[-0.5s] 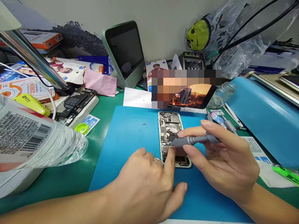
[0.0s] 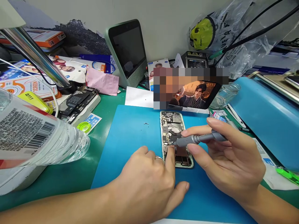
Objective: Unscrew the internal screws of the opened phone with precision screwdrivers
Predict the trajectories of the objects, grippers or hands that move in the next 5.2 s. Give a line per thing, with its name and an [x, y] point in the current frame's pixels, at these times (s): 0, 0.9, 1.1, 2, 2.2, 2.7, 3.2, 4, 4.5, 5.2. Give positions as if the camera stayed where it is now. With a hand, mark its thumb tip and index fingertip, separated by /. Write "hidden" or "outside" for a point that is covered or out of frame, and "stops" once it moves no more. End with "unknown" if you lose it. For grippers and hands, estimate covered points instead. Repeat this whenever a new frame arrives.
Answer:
silver precision screwdriver: [199, 139] [188, 137] [188, 137] [189, 136] [190, 136] [207, 130] [220, 128] [218, 129] [216, 129] [215, 129]
left hand: [185, 182]/[172, 148] [183, 183]/[170, 148] [182, 182]/[171, 147] [182, 183]/[171, 147] [182, 182]/[171, 146] [179, 157]/[171, 154] [174, 146]/[174, 141] [172, 145]/[177, 146] stops
right hand: [189, 144]/[208, 118] [183, 143]/[198, 116] [183, 143]/[197, 117] [183, 142]/[197, 115] [184, 142]/[200, 115] [202, 135]/[218, 107] [211, 131]/[248, 101] [208, 133]/[241, 102] [206, 132]/[236, 103] [205, 133]/[234, 104]

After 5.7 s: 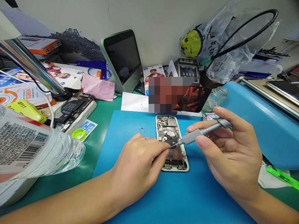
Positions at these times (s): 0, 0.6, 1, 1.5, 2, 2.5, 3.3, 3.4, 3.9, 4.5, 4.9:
silver precision screwdriver: [203, 132] [201, 130] [201, 130] [201, 130] [201, 130] [201, 130] [200, 131] [200, 131] [202, 129] [201, 129] [210, 135]
left hand: [165, 150]/[170, 156] [166, 151]/[172, 154] [166, 150]/[174, 152] [166, 151]/[172, 154] [166, 151]/[173, 152] [167, 151]/[171, 154] [166, 150]/[169, 158] [166, 151]/[169, 158] [167, 150]/[172, 146] [167, 152]/[172, 149] [167, 150]/[171, 156]
right hand: [195, 135]/[216, 108] [196, 133]/[212, 105] [195, 132]/[211, 105] [196, 133]/[211, 105] [196, 132]/[211, 105] [196, 132]/[211, 105] [196, 132]/[210, 105] [195, 132]/[210, 105] [197, 131]/[212, 103] [197, 131]/[211, 104] [197, 139]/[225, 107]

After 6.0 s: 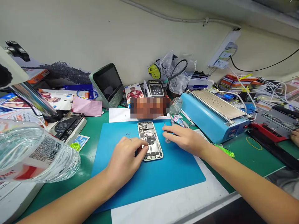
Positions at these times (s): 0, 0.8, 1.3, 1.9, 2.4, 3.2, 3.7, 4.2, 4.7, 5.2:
silver precision screwdriver: [167, 137] [165, 126] stops
dark gray precision screwdriver: hidden [194, 133] [192, 126] [167, 132] [168, 138] [167, 138] [168, 132] stops
right hand: [168, 138]/[164, 137] [197, 133]/[184, 131] [192, 129]/[184, 124] [167, 133]/[172, 118] [167, 137]/[166, 127] [168, 141]/[173, 121] [166, 137]/[175, 120] [164, 137]/[173, 120] stops

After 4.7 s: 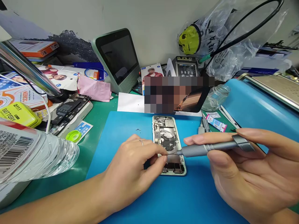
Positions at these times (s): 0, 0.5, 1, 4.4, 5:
dark gray precision screwdriver: [211, 148] [211, 148] [210, 148] [204, 136] [178, 139]
right hand: [201, 150]/[238, 128] [200, 151]/[239, 130] [200, 152]/[240, 133] [191, 141]/[228, 114] [175, 144]/[192, 121]

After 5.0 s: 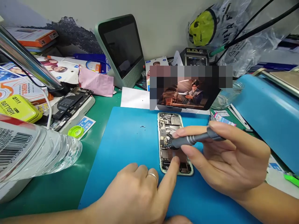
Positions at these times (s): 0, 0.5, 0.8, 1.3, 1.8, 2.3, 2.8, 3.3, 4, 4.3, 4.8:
dark gray precision screwdriver: [193, 139] [188, 143] [187, 142] [183, 142] [181, 143] [178, 144] [175, 144] stops
left hand: [191, 220]/[175, 161] [185, 213]/[172, 156] [183, 213]/[171, 157] [176, 200]/[170, 157] [177, 202]/[170, 158] [176, 202]/[168, 157] stops
right hand: [185, 144]/[217, 121] [181, 149]/[203, 128] [180, 148]/[198, 127] [177, 147]/[188, 125] [177, 149]/[190, 128] [179, 152]/[191, 134] [185, 148]/[187, 135] [187, 148]/[186, 136] [183, 151]/[186, 138] [186, 150]/[187, 138] [183, 151]/[186, 139]

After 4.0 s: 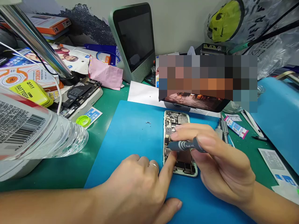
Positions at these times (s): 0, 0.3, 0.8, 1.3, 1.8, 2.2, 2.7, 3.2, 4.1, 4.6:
dark gray precision screwdriver: [184, 146] [184, 145] [184, 146] [184, 145] [182, 141] [181, 139] [182, 140] [190, 137] [190, 147] [195, 133]
right hand: [191, 152]/[200, 138] [194, 151]/[202, 138] [191, 152]/[201, 139] [189, 151]/[199, 138] [186, 150]/[205, 130] [182, 148]/[197, 129] [179, 149]/[199, 129] [182, 143]/[207, 117] [183, 152]/[203, 128] [187, 139]/[217, 109]

